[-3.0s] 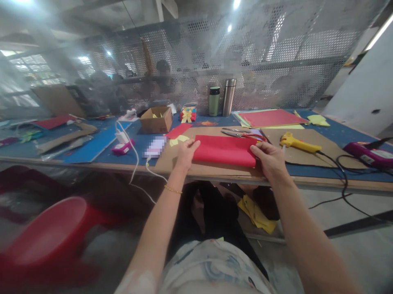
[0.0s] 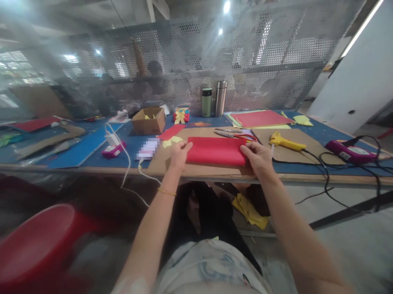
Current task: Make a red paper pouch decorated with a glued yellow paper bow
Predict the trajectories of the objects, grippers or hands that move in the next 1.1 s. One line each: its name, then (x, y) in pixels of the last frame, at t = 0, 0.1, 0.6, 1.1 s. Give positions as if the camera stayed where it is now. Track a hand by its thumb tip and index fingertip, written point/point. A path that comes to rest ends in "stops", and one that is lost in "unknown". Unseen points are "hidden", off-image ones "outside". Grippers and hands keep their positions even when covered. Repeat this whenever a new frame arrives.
right hand: (238, 146)/(242, 151) (237, 147)/(240, 152) (230, 153)/(233, 159) (231, 155)/(231, 151)

